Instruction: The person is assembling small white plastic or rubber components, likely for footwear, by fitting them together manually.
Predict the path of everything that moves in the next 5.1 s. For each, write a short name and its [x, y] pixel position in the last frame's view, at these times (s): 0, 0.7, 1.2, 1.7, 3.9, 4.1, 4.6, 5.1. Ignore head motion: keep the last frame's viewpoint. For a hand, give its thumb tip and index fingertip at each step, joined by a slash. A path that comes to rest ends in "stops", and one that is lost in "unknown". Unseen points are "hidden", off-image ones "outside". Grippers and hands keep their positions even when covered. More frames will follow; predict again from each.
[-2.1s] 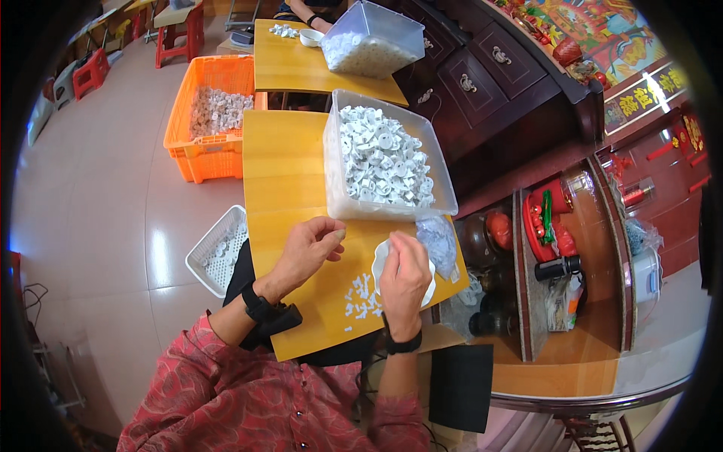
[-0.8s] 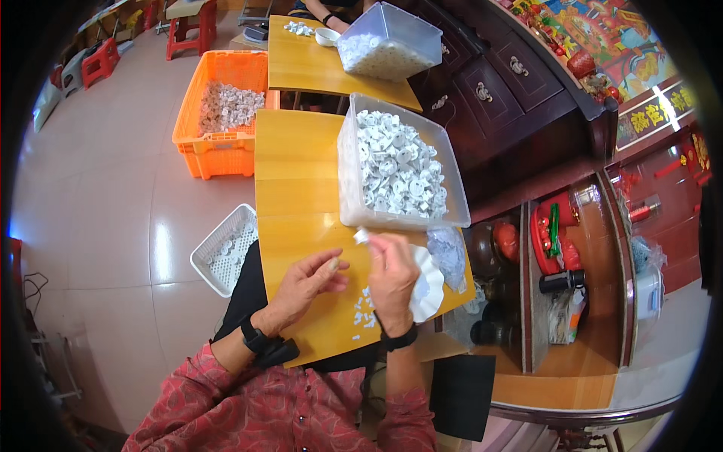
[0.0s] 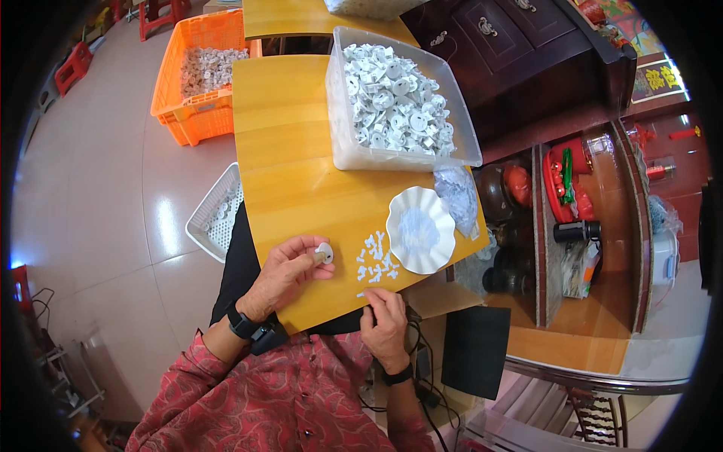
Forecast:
round white plastic part: [324, 253] [336, 264] [330, 265] [332, 269] hidden hidden hidden hidden
round white plastic part: hidden hidden hidden hidden hidden hidden [353, 200] [325, 279]
small white plastic pin: [361, 295] [349, 281] [337, 269] hidden hidden hidden hidden hidden
left hand: [316, 254]/[326, 242] [325, 267]/[338, 250] [318, 271]/[333, 253] [322, 276]/[337, 258] [218, 217]/[220, 214] [218, 215]/[220, 213] [291, 239]/[298, 214] [325, 283]/[329, 272]
right hand: [375, 306]/[369, 292] [364, 292]/[362, 285] [343, 274]/[349, 255] [343, 276]/[348, 256] [385, 122]/[388, 103] [390, 113]/[392, 101] [364, 204]/[365, 193] [337, 284]/[337, 276]

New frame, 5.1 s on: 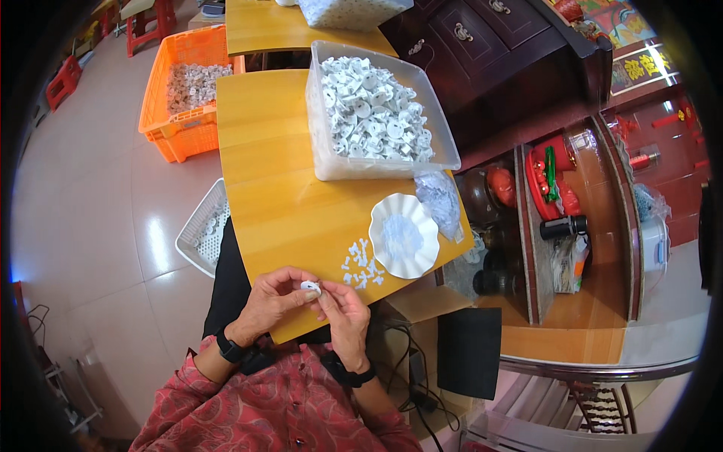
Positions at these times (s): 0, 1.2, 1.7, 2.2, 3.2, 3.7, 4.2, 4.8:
small white plastic pin: hidden [344, 301] [340, 305] [335, 300] [324, 290] [321, 290] hidden hidden
left hand: [311, 292]/[315, 281] [301, 278]/[314, 269] [301, 279]/[313, 269] [300, 279]/[314, 270] [300, 281]/[314, 269] [302, 286]/[313, 271] stops
right hand: [323, 293]/[323, 285] [344, 321]/[343, 303] [341, 322]/[342, 305] [335, 324]/[338, 323] [326, 295]/[330, 290] [324, 294]/[329, 289] [319, 292]/[323, 288] [316, 291]/[320, 289]

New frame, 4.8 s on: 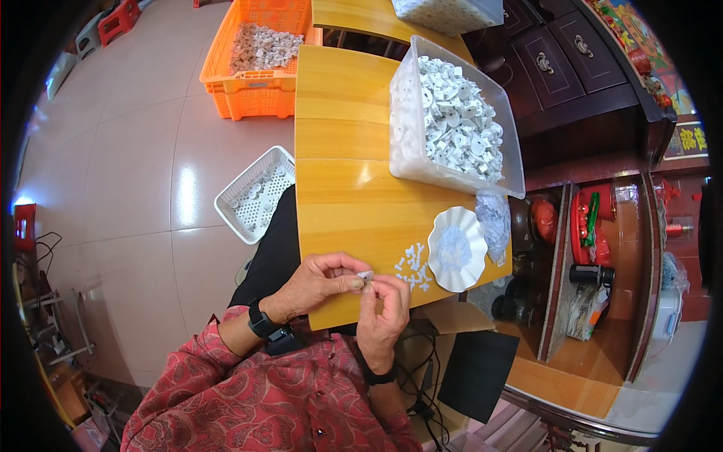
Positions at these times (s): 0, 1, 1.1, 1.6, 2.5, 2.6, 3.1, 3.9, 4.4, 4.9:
round white plastic part: [365, 277] [330, 243] [295, 213] hidden hidden hidden hidden hidden hidden hidden
left hand: [357, 280]/[366, 270] [316, 236]/[328, 230] [288, 212]/[298, 208] [244, 200]/[250, 200] outside/[504, 367] outside/[506, 364] outside unknown
right hand: [369, 285]/[373, 284] [371, 272]/[368, 270] [389, 281]/[376, 282] [392, 286]/[377, 284] [427, 287]/[415, 284] [424, 281]/[413, 280] [423, 277]/[411, 274] [505, 308]/[491, 303] outside/[648, 417] outside/[635, 438]

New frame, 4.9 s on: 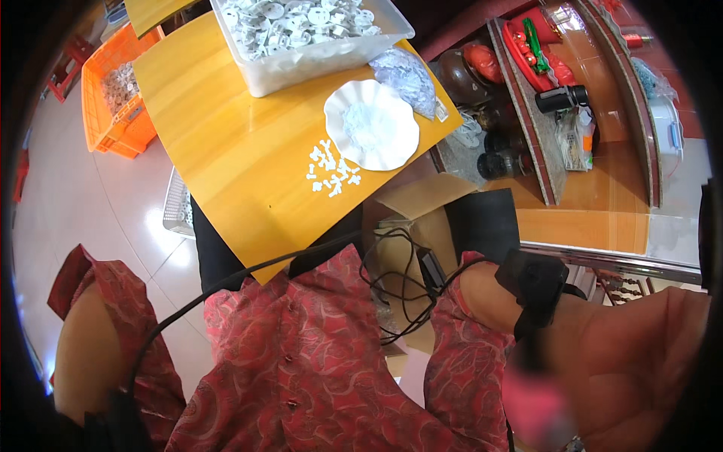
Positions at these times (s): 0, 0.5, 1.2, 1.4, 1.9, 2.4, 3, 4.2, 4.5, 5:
round white plastic part: hidden hidden hidden hidden hidden hidden hidden [314, 180] [288, 236] [271, 226]
left hand: [130, 194]/[299, 156] [51, 179]/[186, 45] [84, 269]/[170, 149] [102, 289]/[181, 179] [123, 324]/[164, 235] [93, 344]/[98, 278] [188, 212]/[210, 203] [304, 266]/[299, 235] [288, 246]/[292, 221] [265, 225]/[274, 216]

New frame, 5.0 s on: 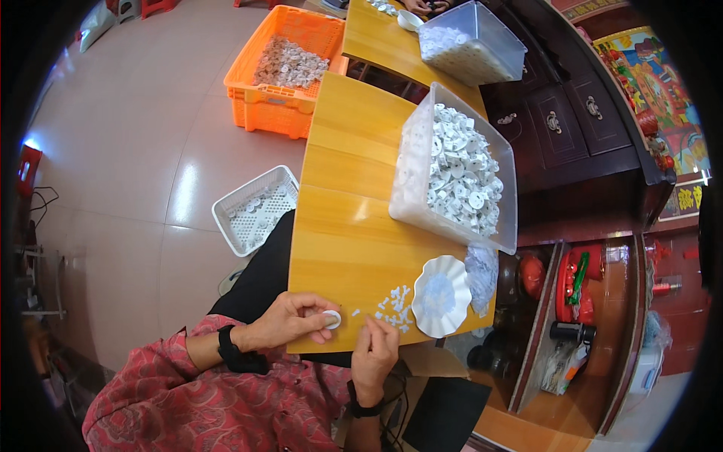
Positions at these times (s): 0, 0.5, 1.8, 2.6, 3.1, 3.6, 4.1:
round white plastic part: [331, 320] [328, 306] [341, 308] [342, 307] [341, 307] [337, 306] [335, 306]
left hand: [329, 316]/[337, 314] [320, 298]/[334, 299] [329, 300]/[346, 294] [331, 301]/[344, 297] [336, 312]/[346, 304] [332, 300]/[342, 296] [330, 299]/[340, 297]
right hand: [365, 330]/[367, 318] [339, 331]/[355, 316] [360, 326]/[362, 318] [352, 317]/[364, 302] [353, 318]/[360, 301] [348, 316]/[364, 301] [345, 315]/[355, 306]

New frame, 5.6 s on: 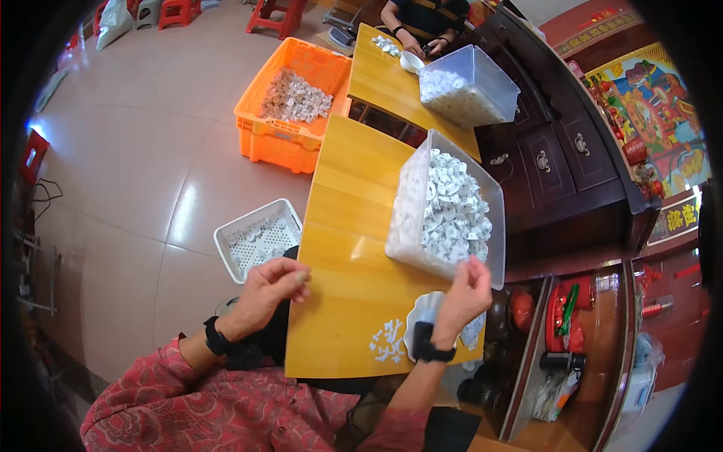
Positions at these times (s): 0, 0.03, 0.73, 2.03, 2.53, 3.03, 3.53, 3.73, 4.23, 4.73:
round white plastic part: [450, 263] [450, 263] [333, 335] [333, 333] [335, 333] [337, 331] [339, 333] [341, 334] stops
small white plastic pin: hidden hidden hidden [352, 370] [353, 359] [354, 346] [353, 346] [349, 344] [352, 346] hidden
left hand: [298, 273]/[305, 271] [305, 281]/[313, 277] [333, 332]/[340, 329] [336, 342]/[344, 328] [336, 345]/[346, 327] [330, 335]/[347, 320] [332, 334]/[343, 323] [331, 331]/[341, 328] stops
right hand: [462, 265]/[470, 258] [450, 271]/[459, 264] [372, 358]/[376, 350] [350, 378]/[352, 370] [351, 370]/[356, 370] [355, 349]/[361, 345] [354, 352]/[358, 347] [354, 351]/[357, 346] [352, 351]/[356, 349] [347, 346]/[352, 344]

